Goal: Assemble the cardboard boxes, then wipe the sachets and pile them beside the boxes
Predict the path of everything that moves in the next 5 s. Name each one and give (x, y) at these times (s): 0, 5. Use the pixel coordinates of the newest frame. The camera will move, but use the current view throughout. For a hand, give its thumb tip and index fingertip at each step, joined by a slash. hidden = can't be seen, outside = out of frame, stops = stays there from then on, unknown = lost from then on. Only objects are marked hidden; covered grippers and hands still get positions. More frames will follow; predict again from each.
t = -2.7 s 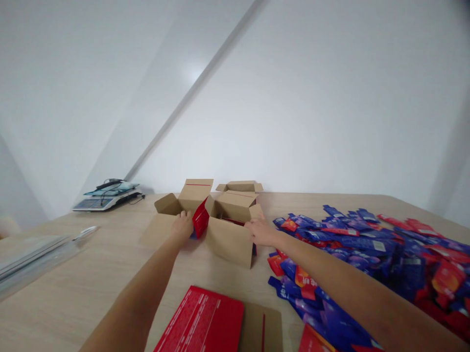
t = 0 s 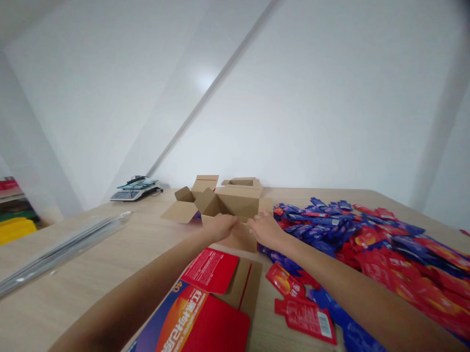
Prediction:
red and brown cardboard box: (206, 308) outside
left hand: (232, 226)/(236, 229) outside
right hand: (251, 230)/(251, 228) (328, 271)/(322, 269)

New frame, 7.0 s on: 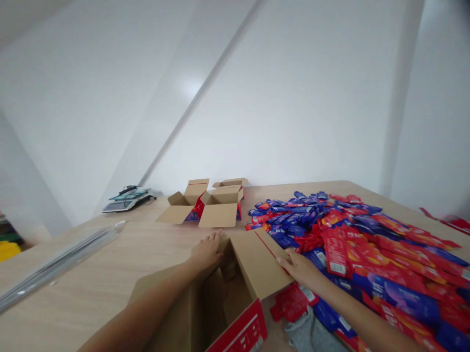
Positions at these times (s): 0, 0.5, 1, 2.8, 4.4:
red and brown cardboard box: (224, 298) (189, 304) (201, 296) (205, 291) (138, 245)
right hand: (278, 259)/(281, 259) (238, 293)/(230, 269) (232, 272)/(236, 284) (244, 247)/(241, 247) (224, 278)/(218, 272)

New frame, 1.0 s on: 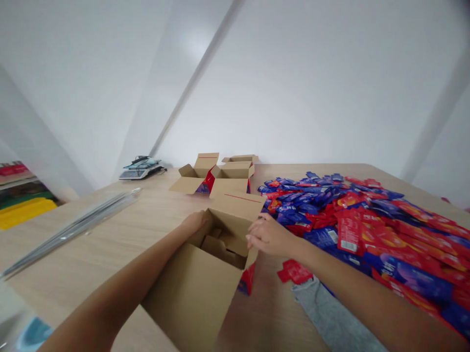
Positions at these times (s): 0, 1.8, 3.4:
red and brown cardboard box: (217, 256) (220, 252) (153, 209)
left hand: (206, 220)/(205, 218) (230, 240)/(227, 241) (151, 215)/(160, 210)
right hand: (246, 239)/(248, 250) (254, 219)/(250, 219) (233, 243)/(227, 238)

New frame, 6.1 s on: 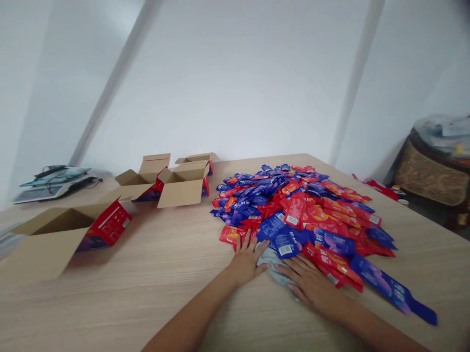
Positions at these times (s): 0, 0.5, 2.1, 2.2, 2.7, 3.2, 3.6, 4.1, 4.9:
grey cloth: (279, 269) (276, 243) (343, 256) (315, 245) (273, 256) (269, 278) (255, 283) (252, 272) (270, 271)
blue sachet: hidden hidden (276, 247) (276, 246) (241, 257) (221, 273) hidden hidden hidden
pile of red and blue sachets: (297, 213) (294, 203) (300, 207) stops
left hand: (270, 269)/(270, 243) (265, 236)/(262, 225) (269, 252)/(266, 230) (267, 250)/(270, 236) (231, 257)/(231, 263) (249, 262)/(244, 243) (243, 275)/(238, 245) (228, 254)/(235, 253) (246, 271)/(246, 270)
right hand: (291, 289)/(277, 269) (284, 252)/(273, 238) (359, 227)/(352, 234) (329, 219)/(326, 225) (267, 274)/(255, 267) (274, 245)/(265, 244) (266, 260)/(264, 252) (270, 253)/(269, 245) (287, 238)/(284, 232)

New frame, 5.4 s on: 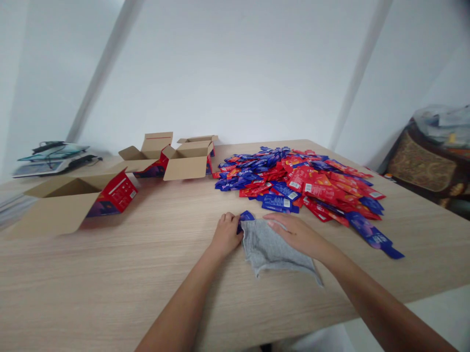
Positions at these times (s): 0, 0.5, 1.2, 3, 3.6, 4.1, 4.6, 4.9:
grey cloth: (275, 250) (270, 226) (274, 225) (247, 245) (287, 214) (262, 237) stops
blue sachet: (245, 219) (242, 220) (247, 226) (257, 224) (250, 226) (257, 222) (265, 218) (261, 219)
left hand: (242, 232)/(244, 218) (243, 229)/(237, 223) (251, 235)/(250, 230) (249, 239)/(244, 242) (238, 231)/(243, 222) (244, 237)/(247, 235) (248, 236)/(248, 235) (248, 235)/(250, 233)
right hand: (270, 228)/(262, 220) (268, 229)/(260, 222) (273, 218)/(265, 209) (259, 245)/(243, 239) (285, 210)/(281, 199) (246, 251)/(244, 228) (244, 252)/(245, 226) (245, 254)/(243, 229)

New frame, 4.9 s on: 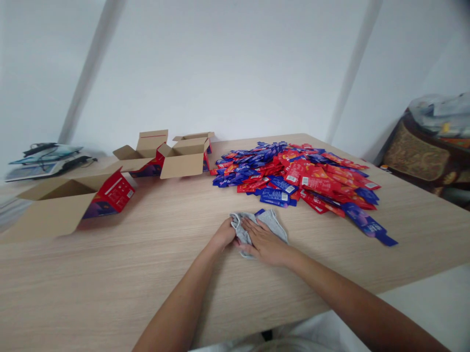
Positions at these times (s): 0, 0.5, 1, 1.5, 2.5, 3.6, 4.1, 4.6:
grey cloth: (258, 229) (277, 205) (257, 236) (261, 225) (258, 226) (259, 222) (270, 220) hidden
blue sachet: (259, 213) (255, 223) (256, 218) hidden hidden hidden (253, 221) (247, 205)
left hand: (246, 229)/(248, 227) (243, 229)/(246, 229) (242, 232)/(247, 228) (245, 230)/(244, 232) (246, 229)/(247, 223) (242, 228)/(248, 230) (245, 223)/(244, 228) (254, 220)/(251, 218)
right hand: (243, 247)/(241, 224) (281, 208)/(272, 200) (264, 240)/(247, 240) (254, 236)/(241, 224) (252, 237)/(243, 222) (251, 225)/(245, 217) (265, 204)/(264, 213) unknown

